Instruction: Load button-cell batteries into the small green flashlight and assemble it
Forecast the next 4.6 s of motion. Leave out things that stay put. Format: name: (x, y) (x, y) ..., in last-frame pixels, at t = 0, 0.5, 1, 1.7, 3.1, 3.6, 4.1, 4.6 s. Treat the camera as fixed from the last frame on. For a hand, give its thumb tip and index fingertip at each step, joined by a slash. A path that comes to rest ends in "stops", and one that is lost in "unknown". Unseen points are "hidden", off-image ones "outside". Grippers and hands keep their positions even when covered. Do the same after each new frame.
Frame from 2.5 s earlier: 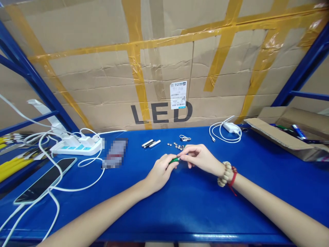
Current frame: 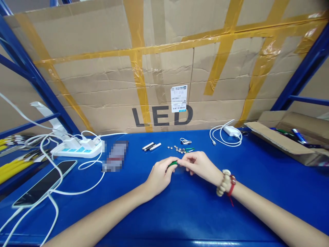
small green flashlight body: (173, 163) (175, 167) (174, 165) (178, 171) (175, 169) (175, 173) (175, 172) (178, 177)
silver flashlight end cap: (178, 163) (180, 166) (180, 164) (184, 171) (180, 170) (182, 173) (181, 171) (184, 177)
left hand: (175, 164)/(181, 162) (177, 167)/(182, 172) (178, 165)/(180, 172) (180, 172)/(187, 170) (176, 170)/(182, 170) (179, 174)/(181, 174) (179, 173)/(182, 171) (181, 179)/(185, 176)
right hand: (177, 162)/(182, 167) (181, 168)/(181, 168) (180, 166)/(181, 166) (182, 174)/(186, 167) (180, 170)/(185, 172) (180, 175)/(184, 176) (178, 174)/(186, 174) (183, 180)/(185, 179)

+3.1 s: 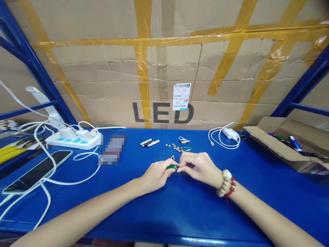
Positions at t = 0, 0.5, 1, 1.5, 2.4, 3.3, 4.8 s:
small green flashlight body: (172, 167) (172, 170) (171, 169) (174, 174) (169, 164) (171, 167) (171, 170)
silver flashlight end cap: (177, 167) (178, 170) (177, 169) (180, 175) (175, 161) (177, 168) (178, 169)
left hand: (173, 168)/(178, 168) (175, 172)/(178, 172) (175, 171)/(178, 169) (177, 176)/(181, 174) (174, 162)/(178, 166) (174, 169)/(176, 170) (176, 171)/(182, 165)
right hand: (177, 167)/(182, 170) (177, 173)/(180, 174) (174, 172)/(182, 172) (179, 178)/(181, 177) (180, 162)/(176, 160) (176, 168)/(179, 170) (175, 170)/(180, 170)

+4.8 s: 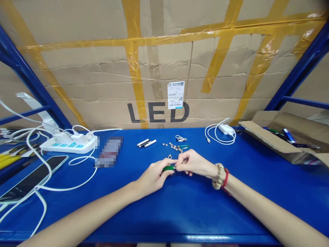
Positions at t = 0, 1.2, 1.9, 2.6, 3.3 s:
small green flashlight body: (168, 169) (168, 167) (167, 168) (167, 165) (158, 157)
silver flashlight end cap: (175, 167) (174, 167) (174, 167) (173, 163) (182, 151)
left hand: (172, 170)/(179, 164) (172, 168)/(176, 172) (170, 169)/(171, 166) (171, 167)/(173, 161) (167, 153)/(169, 154)
right hand: (172, 169)/(177, 169) (176, 165)/(177, 169) (172, 168)/(177, 169) (171, 165)/(178, 167) (183, 149)/(187, 150)

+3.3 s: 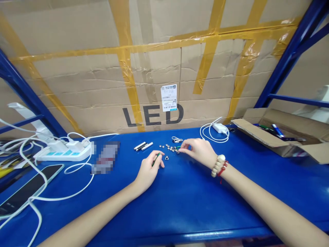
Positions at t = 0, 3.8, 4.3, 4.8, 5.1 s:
small green flashlight body: (155, 159) (161, 162) (162, 163) (163, 159) (162, 159)
left hand: (163, 155)/(165, 156) (167, 155)/(164, 155) (168, 155)/(166, 156) stops

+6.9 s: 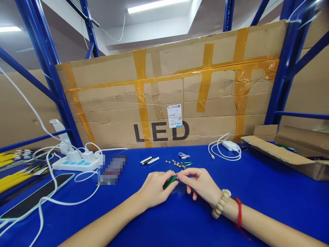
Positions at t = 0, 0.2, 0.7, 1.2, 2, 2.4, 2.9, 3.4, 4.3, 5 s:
small green flashlight body: (170, 181) (171, 183) (172, 179) (172, 175) (175, 183) (176, 188) (177, 191) (175, 185) (173, 179) (173, 179)
small silver flashlight tip: (177, 176) (178, 178) (178, 177) (177, 177) (179, 181) (181, 188) (181, 191) (180, 184) (178, 179) (178, 178)
left hand: (177, 181)/(177, 183) (177, 184)/(177, 185) (176, 180)/(178, 181) (175, 177)/(178, 177) (177, 183)/(181, 184) (178, 188)/(181, 190) (178, 191)/(177, 197) (176, 185)/(183, 185) (174, 179)/(180, 179) (175, 180)/(181, 178)
right hand: (176, 174)/(175, 177) (176, 173)/(175, 178) (177, 171)/(176, 175) (178, 176)/(180, 178) (178, 183)/(181, 183) (179, 190)/(183, 190) (180, 191)/(186, 204) (176, 183)/(183, 197) (179, 182)/(179, 180) (180, 182)/(180, 182)

